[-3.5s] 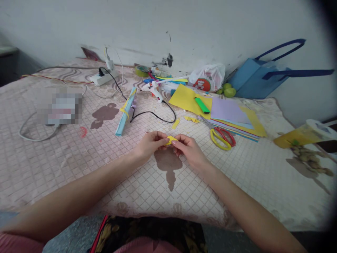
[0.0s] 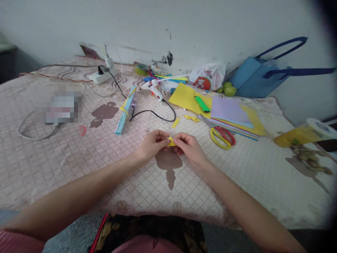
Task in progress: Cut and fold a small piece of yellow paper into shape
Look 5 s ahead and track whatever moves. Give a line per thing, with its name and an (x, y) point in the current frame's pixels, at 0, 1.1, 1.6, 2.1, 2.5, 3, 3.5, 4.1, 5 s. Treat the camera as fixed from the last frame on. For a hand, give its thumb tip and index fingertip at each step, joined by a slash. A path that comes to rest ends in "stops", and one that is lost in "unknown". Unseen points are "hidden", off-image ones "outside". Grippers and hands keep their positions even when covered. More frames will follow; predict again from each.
left hand: (171, 141)/(169, 137) (174, 142)/(171, 137) (174, 140)/(172, 141) (174, 143)/(172, 141) (175, 143)/(172, 142) (172, 143)/(172, 141) (170, 132)/(170, 139) (172, 143)/(170, 143) (173, 140)/(174, 135)
right hand: (172, 139)/(173, 144) (169, 144)/(174, 148) (172, 140)/(174, 145) (173, 139)/(174, 144) (172, 139)/(174, 145) (179, 132)/(173, 144) (174, 137)/(175, 142) (175, 134)/(175, 143) (173, 140)/(175, 144)

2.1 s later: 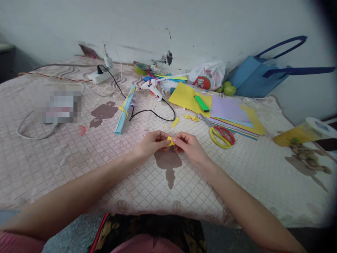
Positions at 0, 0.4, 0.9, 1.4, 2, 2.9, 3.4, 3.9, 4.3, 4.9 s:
small folded yellow paper: (171, 141) (171, 141) (172, 141) (170, 140) (173, 140) (172, 140) (172, 142) (173, 143) (173, 141) (180, 144)
scissors with red and yellow handles: (216, 130) (216, 130) (216, 130) (216, 130) (216, 130) (216, 130) (216, 130) (216, 130) (215, 129) (209, 134)
left hand: (174, 142)/(171, 140) (174, 142)/(172, 141) (172, 143)/(172, 140) (169, 131)/(170, 138) (172, 142)/(170, 142) (173, 140)/(174, 135) (173, 140)/(169, 140) (176, 142)/(171, 144) (175, 141)/(170, 142) (183, 145)/(177, 146)
right hand: (172, 138)/(174, 144) (171, 138)/(174, 144) (179, 131)/(173, 143) (174, 137)/(175, 141) (174, 133)/(174, 143) (173, 139)/(175, 143) (174, 137)/(174, 143) (172, 139)/(174, 143) (215, 135)/(224, 132) (197, 149)/(202, 144)

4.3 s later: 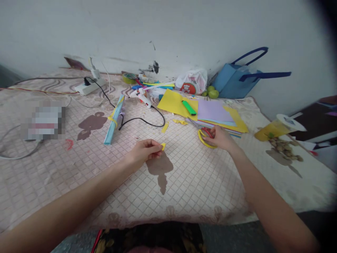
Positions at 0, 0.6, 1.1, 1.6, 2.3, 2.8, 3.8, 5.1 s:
small folded yellow paper: (163, 146) (169, 149) (167, 149) (169, 134) (169, 129) (168, 129) (168, 130) (167, 135)
scissors with red and yellow handles: (203, 131) (194, 137) (186, 139) (185, 154) (181, 155) (182, 155) (183, 156) (188, 161)
left hand: (164, 146)/(160, 148) (172, 149)/(167, 151) (172, 150)/(168, 151) (169, 133)/(166, 137) (170, 127)/(166, 133) (170, 128)/(166, 133) (169, 129)/(166, 134) (169, 134)/(165, 135)
right hand: (203, 136)/(211, 133) (185, 152)/(190, 146) (171, 150)/(179, 144) (178, 158)/(176, 160) (173, 160)/(179, 164) (171, 160)/(179, 164) (174, 163)/(182, 166) (182, 169)/(191, 172)

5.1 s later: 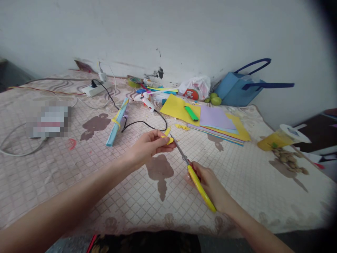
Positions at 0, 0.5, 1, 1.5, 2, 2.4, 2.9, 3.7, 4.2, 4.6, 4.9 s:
small folded yellow paper: (170, 140) (169, 141) (169, 142) (168, 142) (168, 144) (169, 147) (163, 147) (161, 149) (161, 150) stops
scissors with red and yellow handles: (190, 168) (190, 168) (191, 169) (191, 168) (204, 143) (208, 139) stops
left hand: (172, 139)/(167, 140) (171, 139)/(166, 141) (170, 142)/(165, 143) (170, 142)/(165, 143) (171, 143)/(166, 144) (169, 147)/(168, 146) (162, 145)/(164, 145) (161, 148)/(164, 145) (162, 149)/(162, 144) (159, 147)/(161, 145) (159, 148)/(161, 146)
right hand: (183, 175)/(192, 179) (181, 177)/(193, 181) (182, 177)/(193, 182) (184, 177)/(194, 181) (197, 151)/(203, 151) (208, 144)/(214, 140) (163, 147)/(167, 145) (165, 148)/(167, 146) (161, 149)/(165, 147) stops

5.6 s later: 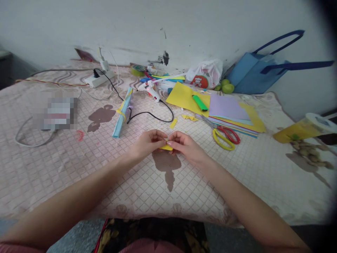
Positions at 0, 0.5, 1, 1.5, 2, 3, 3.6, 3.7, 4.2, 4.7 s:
left hand: (170, 142)/(167, 139) (167, 142)/(165, 138) (168, 142)/(166, 137) (166, 141)/(165, 136) (165, 140)/(165, 139) (169, 146)/(166, 140) (171, 145)/(167, 142) (171, 145)/(167, 142) (166, 144)/(172, 141) (167, 145)/(169, 147)
right hand: (167, 141)/(170, 142) (170, 138)/(171, 141) (172, 145)/(169, 139) (175, 143)/(170, 145) (170, 142)/(172, 142) (168, 141)/(170, 137) (168, 143)/(169, 138) (168, 143)/(169, 138) (171, 145)/(170, 137) (171, 147)/(168, 138)

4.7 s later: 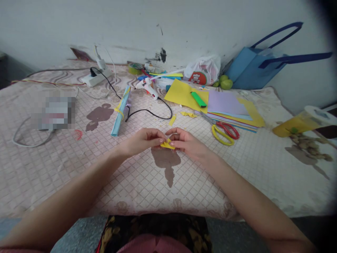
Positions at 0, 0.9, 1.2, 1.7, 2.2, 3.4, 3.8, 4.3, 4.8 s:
left hand: (166, 141)/(167, 143) (168, 143)/(166, 140) (169, 142)/(166, 139) (168, 143)/(166, 138) (167, 142)/(165, 137) (172, 145)/(168, 148) (172, 148)/(168, 152) (173, 145)/(169, 150) (169, 140)/(169, 146)
right hand: (169, 144)/(167, 135) (168, 144)/(167, 135) (168, 144)/(167, 135) (168, 144)/(166, 136) (167, 143)/(167, 136) (168, 141)/(170, 135) (165, 142)/(170, 145) (168, 136)/(171, 145) (170, 138)/(166, 133)

